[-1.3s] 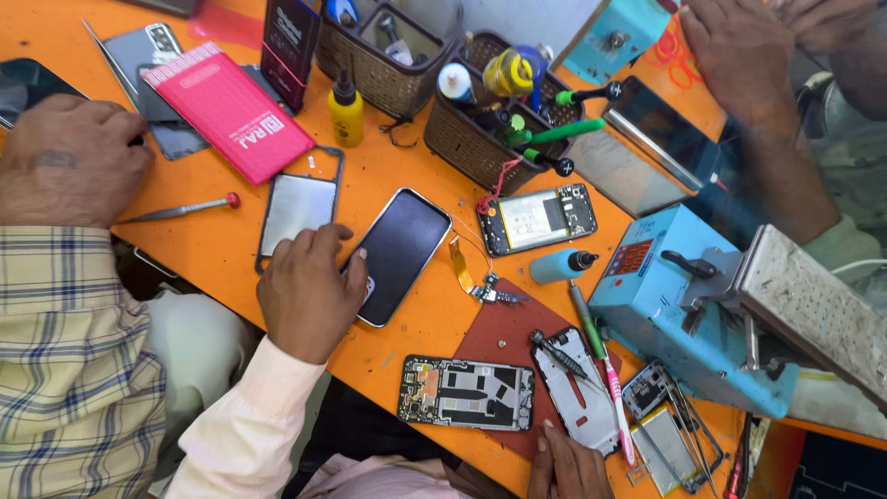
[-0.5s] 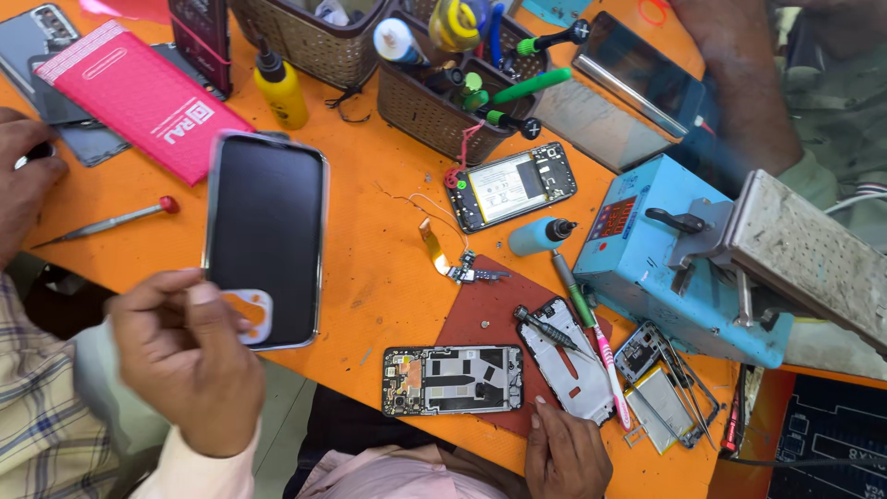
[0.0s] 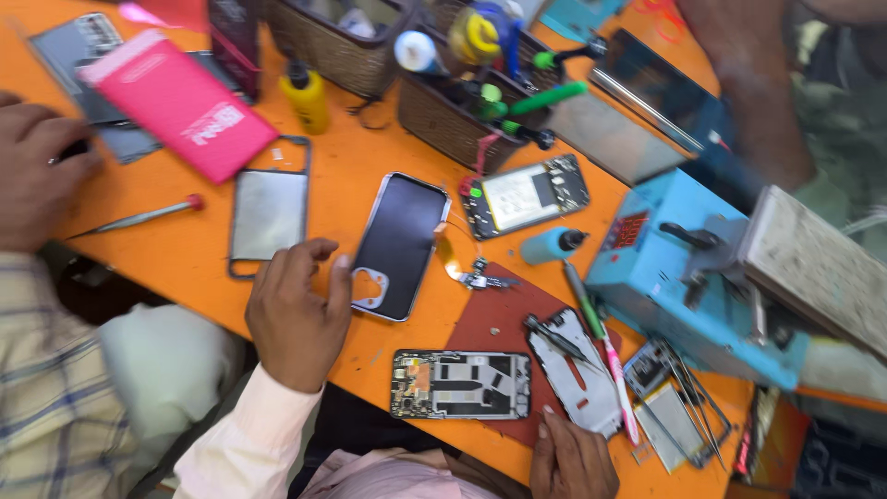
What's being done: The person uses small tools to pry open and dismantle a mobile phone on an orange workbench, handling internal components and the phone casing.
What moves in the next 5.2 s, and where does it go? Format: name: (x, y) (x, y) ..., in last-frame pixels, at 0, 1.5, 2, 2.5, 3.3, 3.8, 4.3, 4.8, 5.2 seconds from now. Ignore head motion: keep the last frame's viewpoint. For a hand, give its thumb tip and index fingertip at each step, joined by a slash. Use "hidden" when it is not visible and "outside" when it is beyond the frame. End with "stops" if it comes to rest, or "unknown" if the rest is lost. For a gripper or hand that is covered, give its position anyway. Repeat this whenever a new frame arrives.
black phone case with silver rim: (396, 245) (396, 245) (396, 245) (396, 245) (396, 245) (351, 225) (312, 194) (343, 237) (343, 244)
right hand: (545, 426)/(550, 411) (573, 449)/(585, 423) (585, 446)/(598, 421) (592, 448)/(603, 424) (554, 442)/(562, 415) (550, 437)/(553, 413) (547, 433)/(551, 413) (552, 435)/(557, 411) (619, 434)/(632, 413)

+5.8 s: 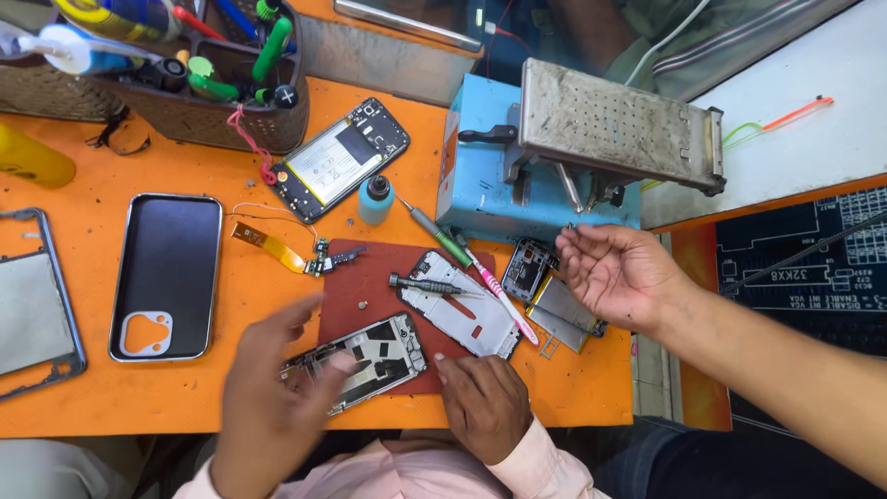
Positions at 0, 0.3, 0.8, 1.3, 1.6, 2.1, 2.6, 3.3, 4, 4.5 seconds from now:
opened phone with exposed circuit board: (352, 367) (352, 367) (345, 370) (340, 374) (341, 373) (339, 374) (338, 374) stops
white-handled blade knife: hidden hidden (446, 377) (460, 386) stops
left hand: (330, 353)/(303, 291) (377, 406)/(358, 324) (406, 384)/(408, 348) (413, 370)/(411, 361) stops
right hand: (587, 232)/(575, 234) (486, 343)/(487, 326) (449, 386)/(445, 364) (451, 393)/(440, 366) (451, 392)/(439, 362) (449, 389)/(439, 363) (450, 389)/(438, 366) (450, 391)/(434, 361) stops

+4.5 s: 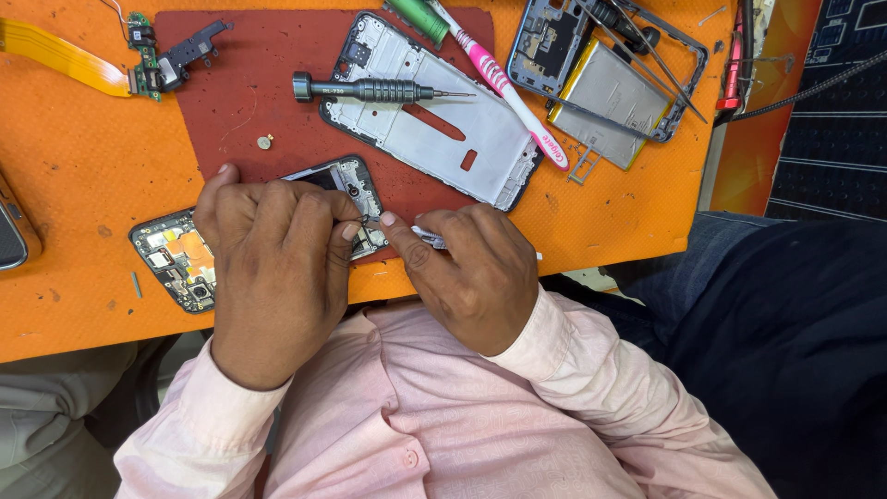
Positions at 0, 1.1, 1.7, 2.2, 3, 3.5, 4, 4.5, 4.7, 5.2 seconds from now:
right hand: (414, 252)/(383, 216) (412, 246)/(384, 211) (413, 250)/(387, 214) (413, 256)/(387, 216) (414, 260)/(391, 223) (416, 260)/(393, 225) (417, 257)/(392, 228) (415, 250)/(395, 228) (417, 251)/(402, 232) (416, 255)/(403, 234)

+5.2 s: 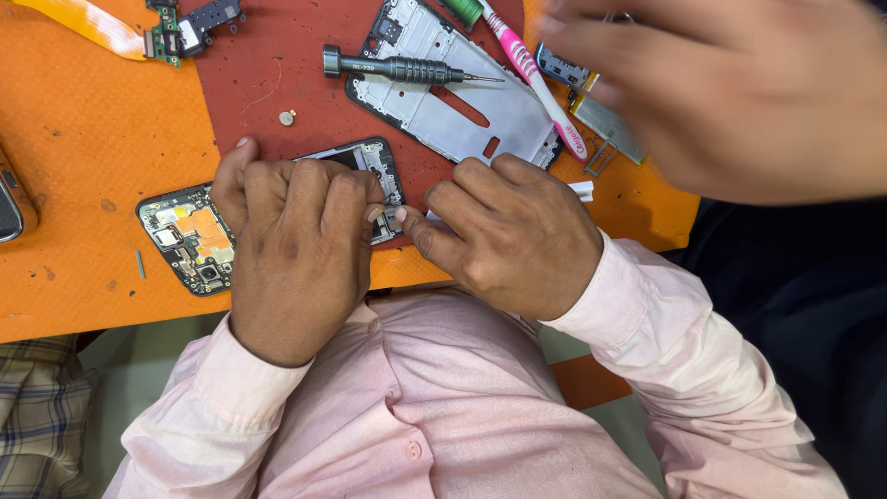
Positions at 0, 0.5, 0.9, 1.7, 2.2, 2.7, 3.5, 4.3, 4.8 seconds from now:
opened phone with exposed circuit board: (270, 216) (272, 220) (272, 219) (264, 211) (267, 228) (335, 230) (313, 239) stops
white-handled blade knife: (446, 212) (478, 220) (463, 214) (487, 216) (496, 229) (473, 232) (331, 163) (324, 151) (325, 152)
left hand: (369, 207)/(365, 197) (369, 218)/(369, 207) (383, 227)/(371, 210) (336, 243)/(304, 178) (257, 216)/(238, 182) (307, 262)/(231, 201) (244, 244)/(223, 225) (239, 236)/(216, 218) (236, 232)/(218, 221)
right hand: (432, 241)/(419, 220) (460, 230)/(436, 205) (454, 222)/(449, 192) (475, 228)/(481, 193) (500, 247)/(489, 214) (468, 243)/(458, 205) (284, 205)/(256, 176) (276, 204)/(237, 177) (278, 205)/(239, 178)

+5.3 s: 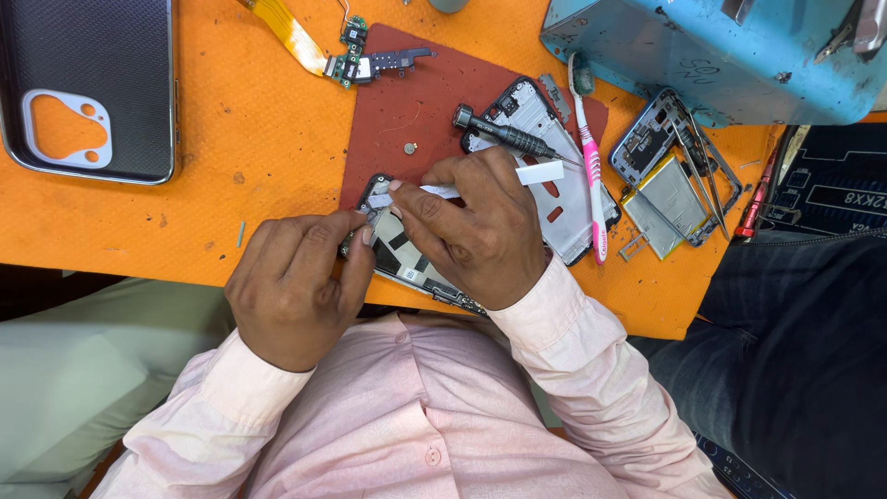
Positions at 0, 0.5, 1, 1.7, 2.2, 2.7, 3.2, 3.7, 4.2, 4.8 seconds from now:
left hand: (359, 231)/(353, 214) (362, 240)/(368, 207) (366, 240)/(369, 209) (367, 239)/(369, 211) (368, 241)/(370, 212) (368, 241)/(368, 212) (367, 238)/(371, 206) (366, 243)/(372, 208) (368, 244)/(370, 215) (354, 240)/(353, 221)

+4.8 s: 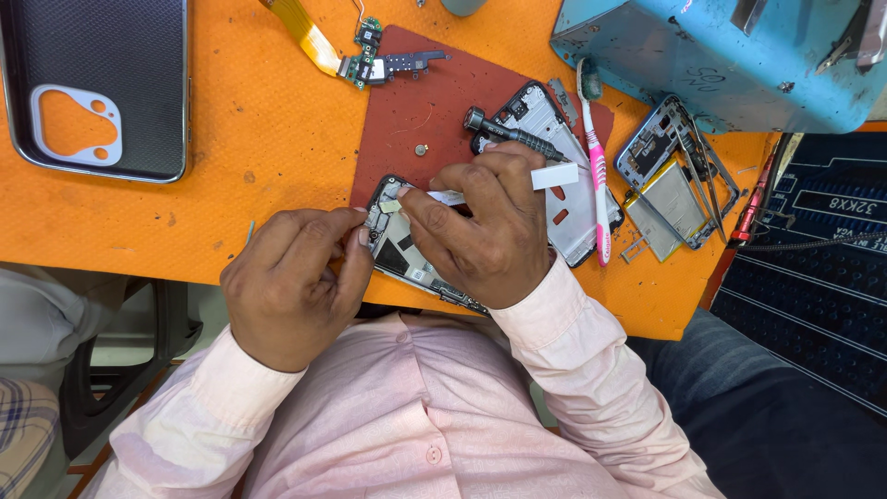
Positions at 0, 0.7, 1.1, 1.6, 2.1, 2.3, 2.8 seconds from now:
left hand: (357, 236)/(356, 217) (381, 238)/(368, 203) (371, 227)/(370, 197) (378, 224)/(379, 195) (373, 225)/(379, 190) (371, 221)/(367, 185) (371, 216)/(362, 196)
right hand: (411, 213)/(403, 197) (404, 212)/(404, 187) (409, 212)/(408, 185) (415, 206)/(416, 181) (424, 201)/(425, 176) (415, 209)/(414, 186) (402, 220)/(403, 192)

